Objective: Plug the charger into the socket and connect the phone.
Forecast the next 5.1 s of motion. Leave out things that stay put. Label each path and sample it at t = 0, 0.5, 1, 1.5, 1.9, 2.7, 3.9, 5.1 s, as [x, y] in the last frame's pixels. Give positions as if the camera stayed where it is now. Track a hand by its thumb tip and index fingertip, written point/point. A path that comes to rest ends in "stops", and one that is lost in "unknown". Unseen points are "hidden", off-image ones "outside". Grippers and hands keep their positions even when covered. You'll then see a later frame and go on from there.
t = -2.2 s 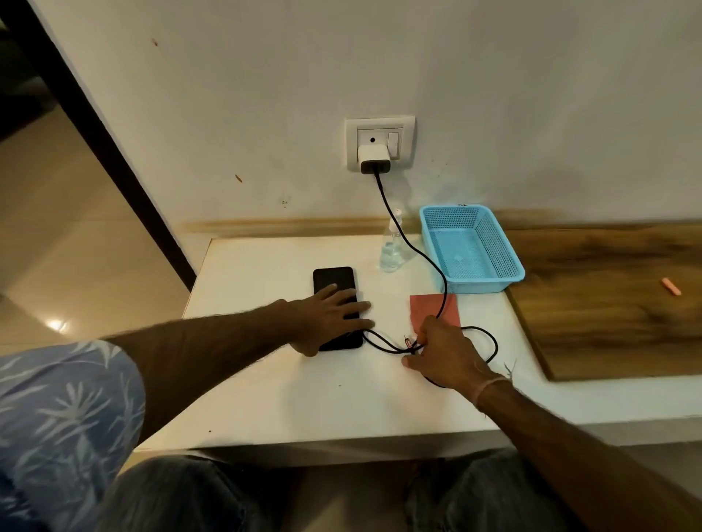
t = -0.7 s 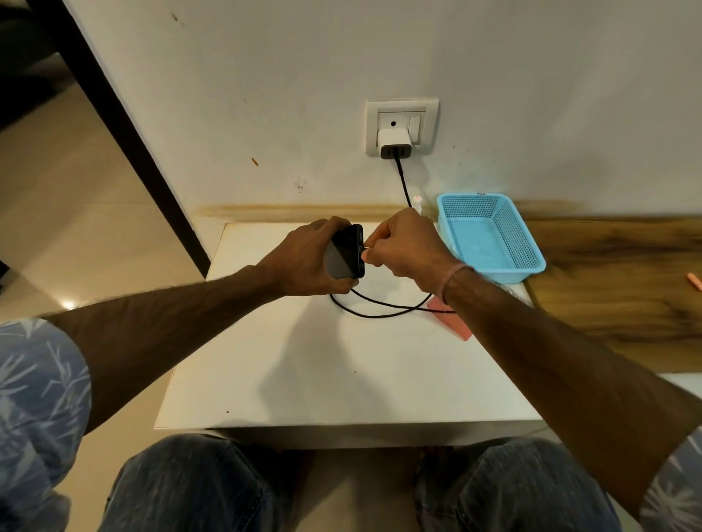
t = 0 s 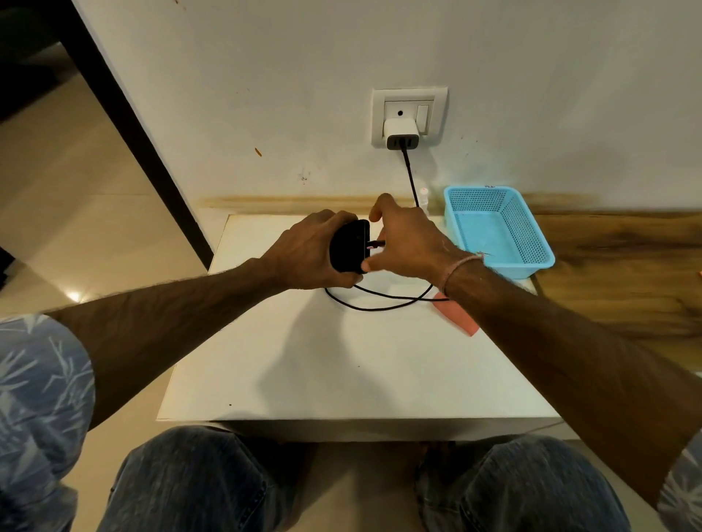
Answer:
black smartphone: [349, 246] [348, 256] [312, 238] [314, 225] [316, 226] [306, 223] [306, 223] [317, 225]
black charging cable: [415, 298] [405, 301] [408, 303] [399, 299] [400, 300] [393, 292] stops
left hand: [360, 279]/[355, 226] [339, 289]/[339, 236] [286, 264]/[291, 225] [291, 242]/[295, 212] [291, 244]/[291, 212] [359, 246]/[359, 229] [380, 273]/[367, 260] [303, 248]/[291, 207]
right hand: [361, 267]/[371, 224] [357, 280]/[367, 241] [335, 257]/[340, 238] [340, 241]/[341, 214] [341, 241]/[343, 211] [426, 172]/[421, 164] [416, 149]/[407, 135] [366, 230]/[360, 217]

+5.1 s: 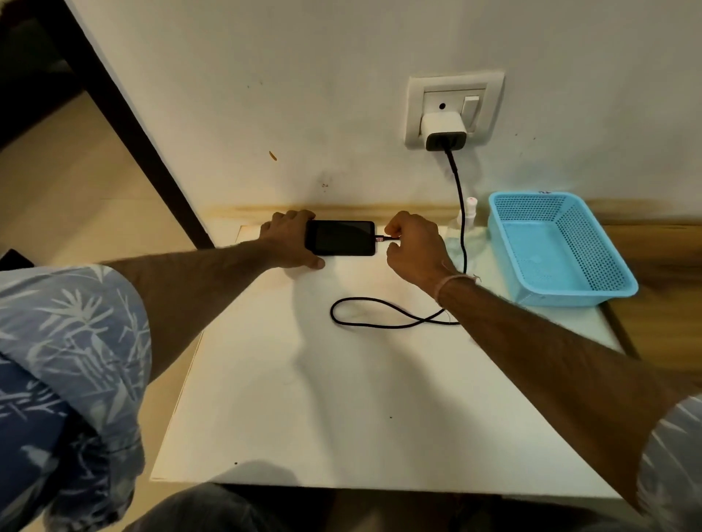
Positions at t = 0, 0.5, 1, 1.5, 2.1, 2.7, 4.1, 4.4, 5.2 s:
left hand: [324, 265]/[310, 217] [325, 260]/[323, 220] [329, 260]/[324, 222] [330, 260]/[324, 222] [328, 259]/[324, 221] [329, 259]/[323, 221] [327, 259]/[322, 219] [328, 260]/[323, 219] [341, 320]/[346, 314]
right hand: [397, 246]/[390, 230] [381, 239]/[379, 234] [381, 238]/[378, 234] [380, 240]/[379, 234] [379, 240]/[378, 234] [379, 241]/[378, 235] [379, 240]/[378, 234] [378, 240]/[379, 232] [448, 276]/[423, 275]

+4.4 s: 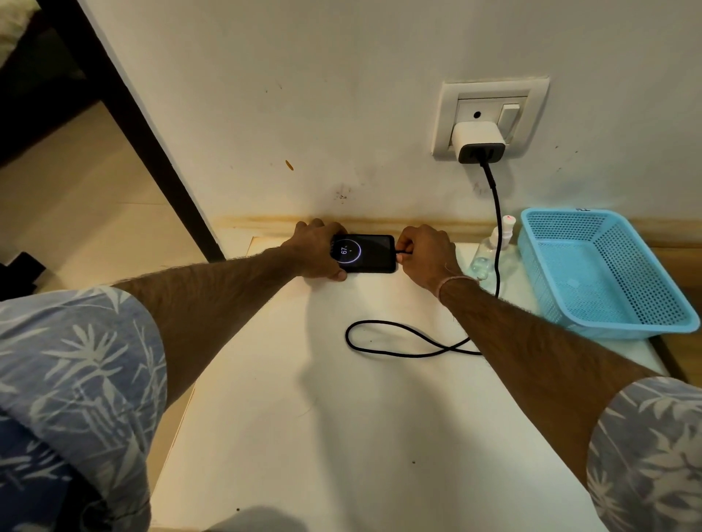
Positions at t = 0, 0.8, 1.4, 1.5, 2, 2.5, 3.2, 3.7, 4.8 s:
black smartphone: [362, 252] [344, 254] [344, 254] [344, 254] [344, 254] [355, 250] [354, 248] [347, 249] [352, 247]
black charging cable: [449, 349] [444, 353] [416, 334] [401, 328] [391, 284] [386, 277] [362, 277] [410, 301] [410, 301]
small clear spray bottle: [490, 252] [490, 252] [490, 252] [490, 252] [490, 252] [490, 252] [490, 252] [490, 252] [528, 213]
left hand: [344, 276]/[340, 231] [359, 346]/[365, 339] [312, 341]/[312, 332] [288, 326]/[288, 317] [272, 293]/[277, 279] [349, 290]/[334, 231] [336, 274]/[335, 230] [336, 285]/[325, 247] [506, 243]/[513, 217]
right hand: [399, 256]/[400, 248] [479, 301]/[450, 297] [430, 346]/[432, 321] [424, 346]/[420, 323] [419, 276]/[414, 276] [419, 279]/[410, 266] [381, 280]/[368, 241] [380, 292]/[369, 257] [531, 237]/[533, 216]

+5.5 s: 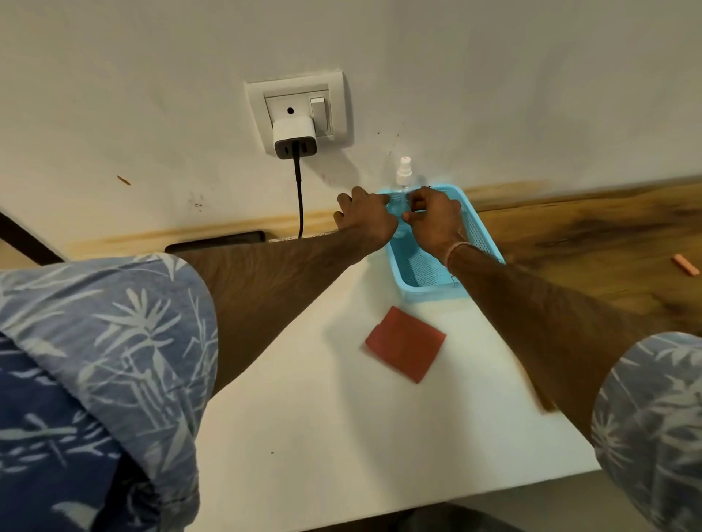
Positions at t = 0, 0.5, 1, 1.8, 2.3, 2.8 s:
red square cloth: [405, 343] [405, 343] [394, 316] [420, 227] [436, 223] [429, 227]
left hand: [390, 211]/[387, 201] [398, 288]/[368, 278] [388, 322]/[386, 335] [397, 262]/[391, 241] [401, 260]/[399, 247] [404, 260]/[396, 245]
right hand: [403, 216]/[406, 199] [422, 240]/[425, 221] [392, 367]/[386, 332] [437, 229]/[413, 220] [416, 250]/[415, 232] [415, 243]/[406, 231]

